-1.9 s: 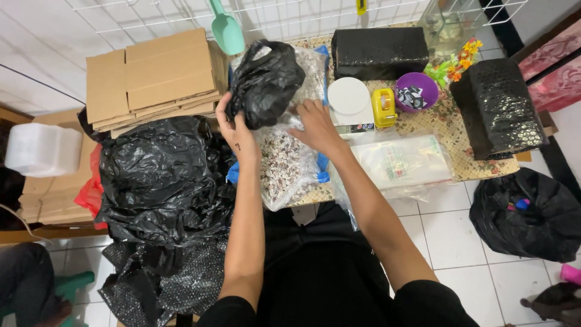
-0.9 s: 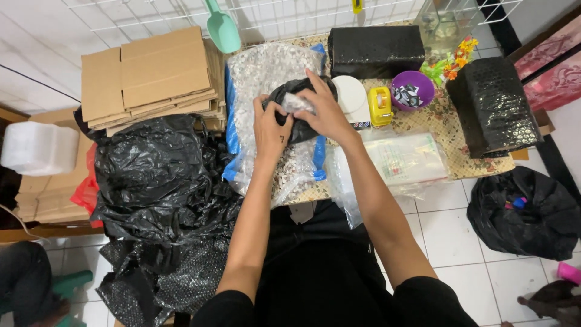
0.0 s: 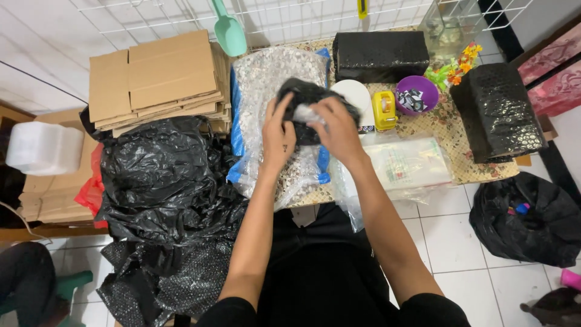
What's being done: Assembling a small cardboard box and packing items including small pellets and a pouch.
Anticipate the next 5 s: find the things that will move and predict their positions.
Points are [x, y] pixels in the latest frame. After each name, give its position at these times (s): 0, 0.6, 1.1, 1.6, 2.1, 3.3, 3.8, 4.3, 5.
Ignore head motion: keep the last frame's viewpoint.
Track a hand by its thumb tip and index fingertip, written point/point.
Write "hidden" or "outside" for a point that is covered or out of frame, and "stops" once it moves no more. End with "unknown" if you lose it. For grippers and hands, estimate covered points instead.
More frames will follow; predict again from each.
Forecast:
small black plastic carrier bag: [313, 109] [306, 118] [310, 128] [307, 124] [307, 124] [296, 107] [292, 93] [286, 89] [287, 87]
small clear pouch of pellets: [307, 114] [319, 119] [308, 124] [289, 123] [292, 130] hidden hidden hidden hidden
left hand: [286, 122]/[293, 94] [284, 118]/[277, 88] [275, 125]/[282, 105] [276, 131]/[280, 106] [283, 121]/[280, 104] [287, 134]/[279, 100] [265, 109]/[266, 96] [283, 110]/[275, 102] [293, 114]/[282, 103]
right hand: [308, 122]/[310, 108] [316, 132]/[320, 120] [313, 131]/[310, 124] [290, 123]/[290, 120] [295, 128]/[288, 123] [313, 118]/[318, 95] [319, 90]/[320, 78] [309, 87]/[315, 75] [315, 92]/[316, 80]

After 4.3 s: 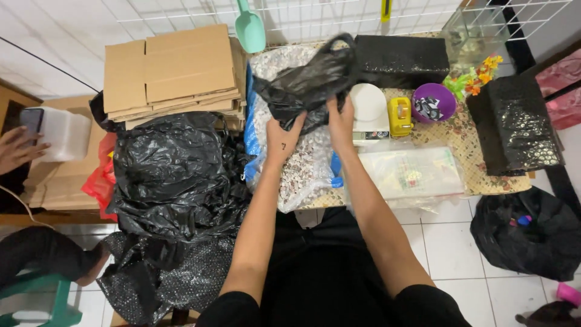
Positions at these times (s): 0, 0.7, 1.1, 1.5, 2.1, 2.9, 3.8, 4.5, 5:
small black plastic carrier bag: [307, 91] [308, 89] [303, 86] [294, 84] [296, 100] [312, 123] [319, 105] [319, 103] [317, 98]
left hand: [303, 112]/[294, 103] [312, 117]/[301, 104] [298, 107]/[290, 101] [293, 107]/[285, 100] [297, 111]/[289, 101] [324, 80]/[305, 65] [289, 93]/[289, 92] [283, 88]/[285, 83] [245, 79]/[233, 74]
right hand: [331, 90]/[337, 78] [336, 96]/[337, 84] [340, 95]/[337, 89] [328, 105]/[330, 94] [313, 118]/[316, 102] [342, 135]/[339, 110] [346, 125]/[347, 108] [344, 123]/[344, 108] [341, 122]/[344, 105]

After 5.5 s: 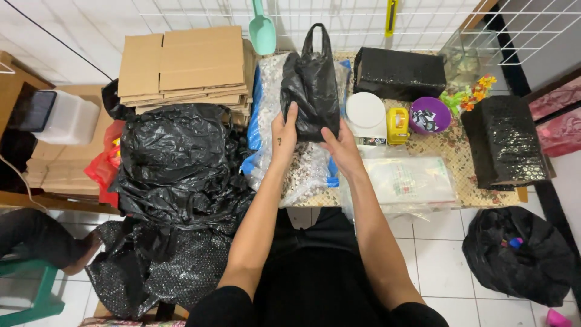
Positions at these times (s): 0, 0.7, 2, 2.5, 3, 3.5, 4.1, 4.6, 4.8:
small black plastic carrier bag: [310, 95] [306, 104] [312, 124] [315, 133] [311, 131] [312, 122] stops
left hand: [295, 103]/[306, 111] [328, 113]/[312, 114] [306, 119]/[298, 104] [307, 120]/[306, 99] [293, 115]/[301, 111] [303, 121]/[292, 101] [309, 117]/[290, 110] [307, 121]/[284, 100] [305, 124]/[294, 107]
right hand: [323, 126]/[328, 109] [316, 137]/[331, 104] [319, 131]/[330, 120] [325, 122]/[329, 107] [331, 117]/[325, 113] [325, 126]/[330, 111] [324, 128]/[323, 113] [320, 123]/[315, 107] [313, 122]/[316, 108]

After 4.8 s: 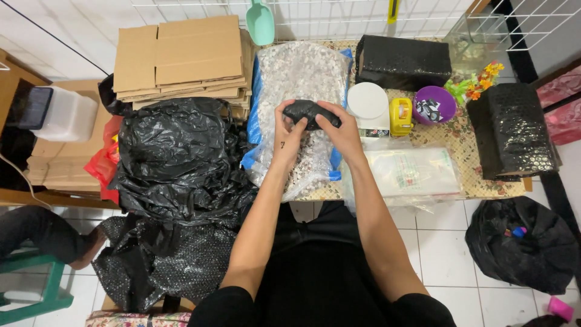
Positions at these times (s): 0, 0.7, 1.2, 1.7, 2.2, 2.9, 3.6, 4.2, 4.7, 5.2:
small black plastic carrier bag: [310, 114] [307, 106] [300, 104] [304, 112] stops
small brown cardboard box: [178, 54] [178, 54] [178, 54] [178, 54] [178, 54] [256, 77] [327, 94] [322, 115] [311, 112] [317, 115]
left hand: [306, 118]/[294, 100] [297, 117]/[300, 95] [294, 112]/[295, 93] [244, 112]/[243, 101] [236, 115]/[235, 102] [196, 116]/[188, 96] [286, 111]/[282, 89] [278, 157]/[273, 87] [253, 105]/[253, 71] [275, 116]/[279, 109]
right hand: [314, 115]/[316, 101] [312, 113]/[308, 96] [311, 106]/[310, 92] [235, 85]/[228, 63] [236, 74]/[232, 66] [337, 88]/[335, 80] [376, 95]/[372, 86] [375, 90]/[372, 87] [384, 111]/[363, 87] [368, 117]/[359, 89]

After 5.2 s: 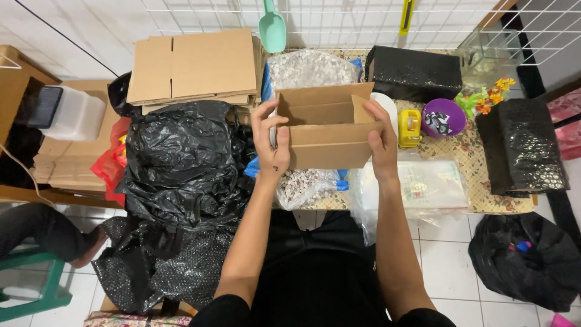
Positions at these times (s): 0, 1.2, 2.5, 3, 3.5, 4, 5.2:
small brown cardboard box: [325, 125] [326, 126] [323, 140] [324, 137] [319, 136] [316, 141] [327, 146]
left hand: [284, 126]/[288, 120] [301, 133]/[301, 125] [287, 126]/[296, 124] [300, 126]/[303, 120] [294, 126]/[283, 103] [285, 109]/[281, 93] [308, 130]/[328, 120]
right hand: [377, 131]/[368, 102] [365, 132]/[369, 134] [364, 125]/[359, 123] [352, 130]/[348, 123] [346, 134]/[343, 126] [353, 138]/[348, 125] [346, 161]/[346, 161]

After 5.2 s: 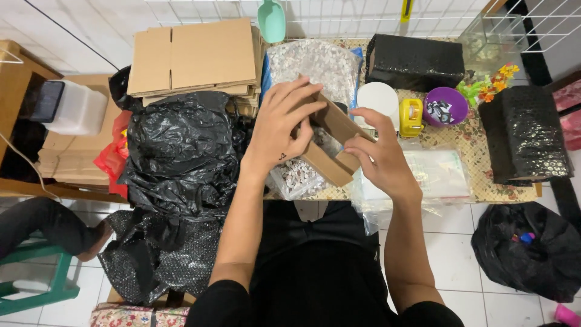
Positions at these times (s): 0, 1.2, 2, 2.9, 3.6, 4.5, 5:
small brown cardboard box: [327, 134] [343, 135] [328, 135] [307, 136] [319, 117] [311, 117] [307, 121]
left hand: [308, 117]/[327, 107] [336, 114]/[341, 97] [331, 118]/[316, 127] [277, 115]/[248, 102] [318, 90]/[313, 71] [308, 94]/[304, 77] [292, 88]/[296, 68]
right hand: [346, 148]/[346, 148] [386, 154]/[384, 148] [370, 132]/[363, 141] [323, 155]/[332, 117] [318, 131]/[331, 102] [317, 84]/[315, 67] [306, 79]/[310, 70]

